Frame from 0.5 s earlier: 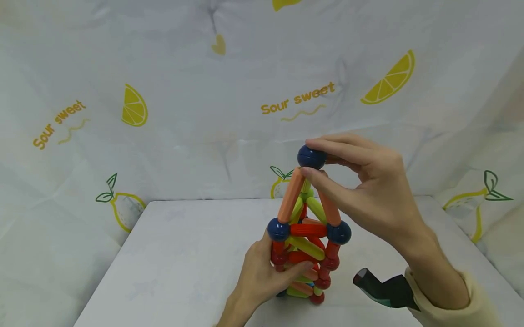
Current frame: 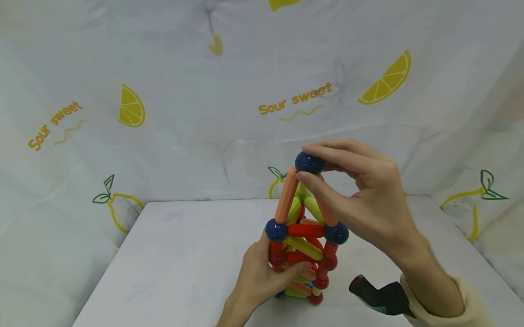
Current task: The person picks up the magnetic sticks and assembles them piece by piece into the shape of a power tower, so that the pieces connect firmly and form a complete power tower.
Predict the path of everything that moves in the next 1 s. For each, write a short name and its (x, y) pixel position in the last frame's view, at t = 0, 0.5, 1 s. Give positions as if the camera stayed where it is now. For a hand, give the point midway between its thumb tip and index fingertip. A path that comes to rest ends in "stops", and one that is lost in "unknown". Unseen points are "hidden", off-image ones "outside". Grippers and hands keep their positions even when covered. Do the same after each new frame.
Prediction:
left hand: (307, 244) (283, 235) unknown

